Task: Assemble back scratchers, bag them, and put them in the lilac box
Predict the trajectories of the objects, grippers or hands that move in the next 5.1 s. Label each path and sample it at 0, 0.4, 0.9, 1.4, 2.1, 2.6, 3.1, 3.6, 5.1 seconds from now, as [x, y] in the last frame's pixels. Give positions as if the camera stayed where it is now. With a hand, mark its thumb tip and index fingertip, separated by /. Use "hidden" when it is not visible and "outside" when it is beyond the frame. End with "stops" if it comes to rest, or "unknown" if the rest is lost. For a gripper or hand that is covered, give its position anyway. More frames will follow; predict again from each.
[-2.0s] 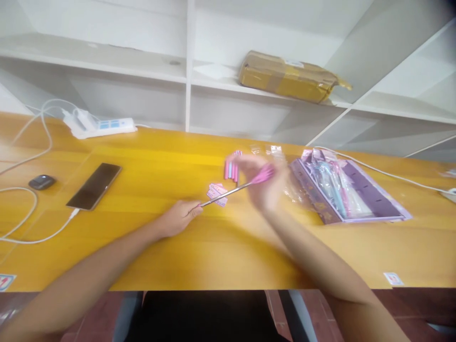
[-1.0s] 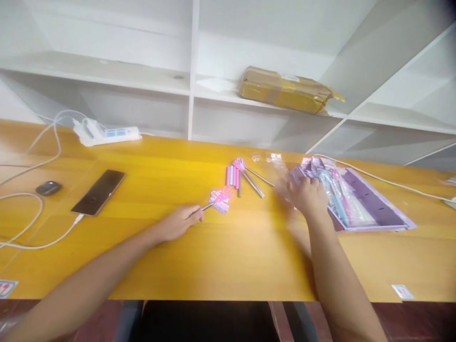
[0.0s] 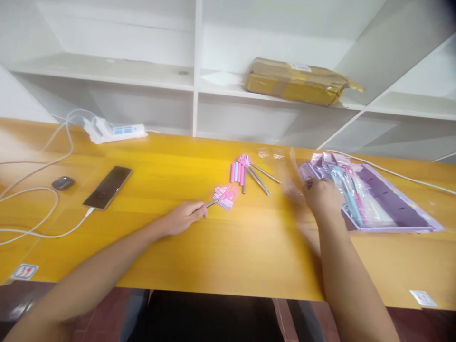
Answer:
pink telescopic back scratcher: [212, 203] [212, 203] [210, 201] [207, 193] [207, 196] [223, 203] [234, 210] [231, 210] [221, 212]
clear plastic bag: [299, 181] [297, 182] [294, 179] [261, 182] [214, 208] [204, 236] [192, 192] [195, 179] [179, 182]
left hand: [207, 209]/[203, 219] [207, 209]/[203, 219] [206, 207]/[204, 217] [202, 202]/[202, 203] [215, 215]/[215, 206] [217, 223]/[217, 227] [199, 189]/[192, 190] [213, 213]/[209, 208] [198, 192]/[196, 193]
right hand: [308, 183]/[307, 185] [300, 183]/[304, 184] [292, 182]/[291, 184] [259, 187]/[261, 194] [215, 213]/[208, 212] [216, 206]/[214, 213] [231, 202]/[224, 212] [219, 213]/[221, 218] [224, 216]/[224, 224]

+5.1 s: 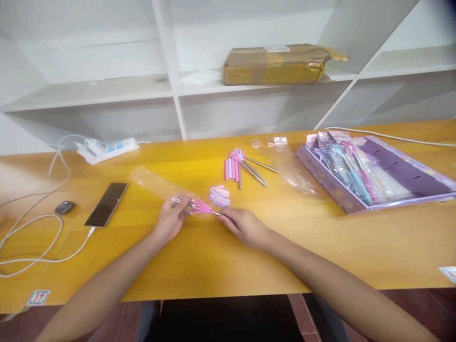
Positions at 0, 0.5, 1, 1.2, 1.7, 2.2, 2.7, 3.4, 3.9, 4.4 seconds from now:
pink telescopic back scratcher: [217, 214] [210, 210] [198, 209] [194, 208] [194, 209] [194, 208] [205, 201] [196, 198] [200, 198] [201, 200]
clear plastic bag: [170, 191] [161, 187] [163, 188] [167, 191] [173, 188] [181, 193] [203, 195] [195, 195] [198, 193] [197, 192]
left hand: [189, 198]/[189, 199] [191, 199]/[192, 202] [194, 203]/[197, 206] [201, 209]/[203, 209] [199, 207]/[202, 212] [204, 214]/[207, 218] [217, 240]/[217, 240] [208, 218]/[209, 220] [211, 224]/[212, 221] [214, 233]/[213, 225]
right hand: [220, 217]/[222, 225] [218, 216]/[222, 221] [215, 222]/[221, 228] [215, 221]/[220, 228] [216, 225]/[218, 229] [213, 243]/[219, 235] [209, 247]/[218, 233] [215, 248]/[214, 226] [218, 229]/[217, 228] [215, 229]/[217, 228]

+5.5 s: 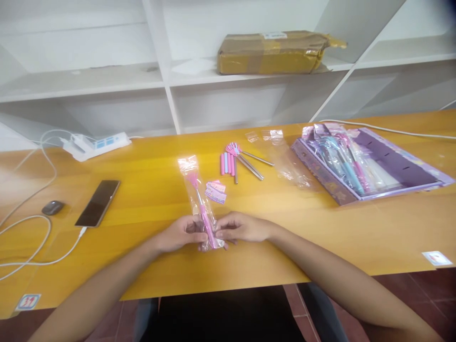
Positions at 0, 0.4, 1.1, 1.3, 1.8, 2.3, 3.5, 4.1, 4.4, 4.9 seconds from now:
pink telescopic back scratcher: [203, 211] [217, 258] [213, 276] [214, 276] [212, 278] [212, 280] [217, 277] stops
clear plastic bag: [200, 203] [217, 258] [211, 266] [212, 266] [210, 266] [209, 269] [215, 266] stops
small lilac label card: hidden hidden hidden hidden [221, 197] [220, 203] [214, 200] [213, 199] [210, 207] [211, 214]
left hand: [209, 239]/[213, 236] [213, 244]/[214, 249] [204, 214]/[201, 216] [203, 211]/[199, 216] [206, 220]/[204, 211] [201, 209]/[198, 208] [204, 218]/[210, 205] stops
right hand: [215, 235]/[218, 243] [210, 227]/[212, 231] [219, 202]/[210, 195] [215, 206]/[208, 196] [218, 201]/[216, 193] [220, 199]/[219, 201] [219, 201]/[219, 197] [220, 200]/[215, 194] [218, 205]/[212, 202] [221, 210]/[210, 207]

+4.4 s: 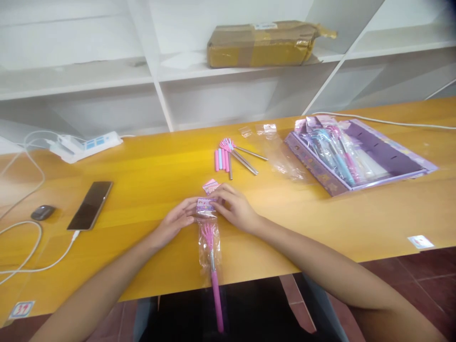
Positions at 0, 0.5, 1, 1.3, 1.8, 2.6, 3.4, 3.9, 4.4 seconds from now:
pink telescopic back scratcher: [214, 274] [214, 274] [214, 273] [215, 273] [215, 276] [214, 278] [205, 238] [230, 202] [323, 149]
clear plastic bag: [212, 262] [212, 264] [212, 262] [213, 263] [213, 265] [212, 268] [203, 234] [226, 195] [321, 145]
small lilac label card: [204, 204] [205, 211] [204, 211] [205, 212] [206, 213] [205, 217] [185, 187] [206, 157] [296, 127]
left hand: [195, 216]/[206, 199] [195, 217]/[205, 199] [194, 216]/[203, 198] [194, 217]/[204, 199] [198, 218]/[204, 197] [204, 220]/[202, 223] [201, 217]/[198, 214] [194, 207]/[198, 203] [196, 209]/[202, 209]
right hand: [213, 203]/[207, 200] [216, 207]/[205, 205] [216, 207]/[207, 207] [217, 208]/[207, 206] [213, 204]/[210, 190] [206, 220]/[207, 214] [207, 230]/[204, 218] [229, 202]/[229, 203] [328, 164]/[320, 158]

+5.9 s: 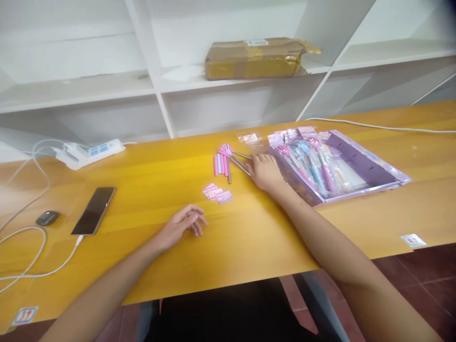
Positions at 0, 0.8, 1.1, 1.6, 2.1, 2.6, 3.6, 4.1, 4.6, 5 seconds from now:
pink telescopic back scratcher: [242, 155] [241, 161] [237, 159] [207, 192] [196, 214] [195, 216] [192, 218] [202, 227] [219, 177] [222, 192]
pink handle sleeve: [226, 166] [226, 166] [226, 166] [226, 166] [226, 166] [227, 172] [205, 220] [203, 245] [177, 205] [181, 214]
left hand: [198, 214]/[202, 216] [196, 213]/[202, 216] [197, 213]/[202, 216] [199, 214]/[202, 208] [194, 207]/[196, 214] [194, 208]/[196, 216] [194, 214]/[198, 228] [205, 226]/[207, 236] [186, 201]/[195, 205] [196, 211]/[200, 209]
right hand: [247, 164]/[251, 159] [246, 167]/[248, 166] [242, 167]/[241, 167] [219, 199]/[215, 197] [225, 179]/[221, 176] [223, 178]/[228, 171] [204, 221]/[212, 219] [206, 210]/[210, 221] [246, 163]/[243, 171] [247, 173]/[246, 182]

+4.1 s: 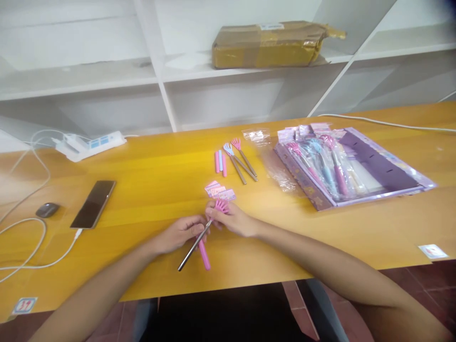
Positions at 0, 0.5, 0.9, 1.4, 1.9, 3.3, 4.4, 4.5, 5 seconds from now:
pink telescopic back scratcher: [202, 233] [231, 173] [238, 188] [233, 192] [231, 194] [215, 211] [234, 214] [235, 218] [242, 219]
pink handle sleeve: [203, 252] [185, 202] [193, 210] [194, 214] [193, 216] [199, 221] [129, 231] stops
left hand: [206, 226]/[207, 235] [187, 199]/[196, 203] [197, 210]/[201, 208] [200, 212]/[202, 210] [201, 214]/[201, 216] [204, 222]/[206, 222] [137, 232]/[141, 233] [131, 234]/[136, 235] [135, 233]/[135, 231]
right hand: [207, 210]/[211, 221] [252, 160]/[248, 169] [253, 172]/[251, 180] [249, 173]/[247, 184] [249, 174]/[244, 186] [223, 201]/[213, 214] [324, 195]/[326, 203] [341, 195]/[338, 202] [346, 201]/[344, 211]

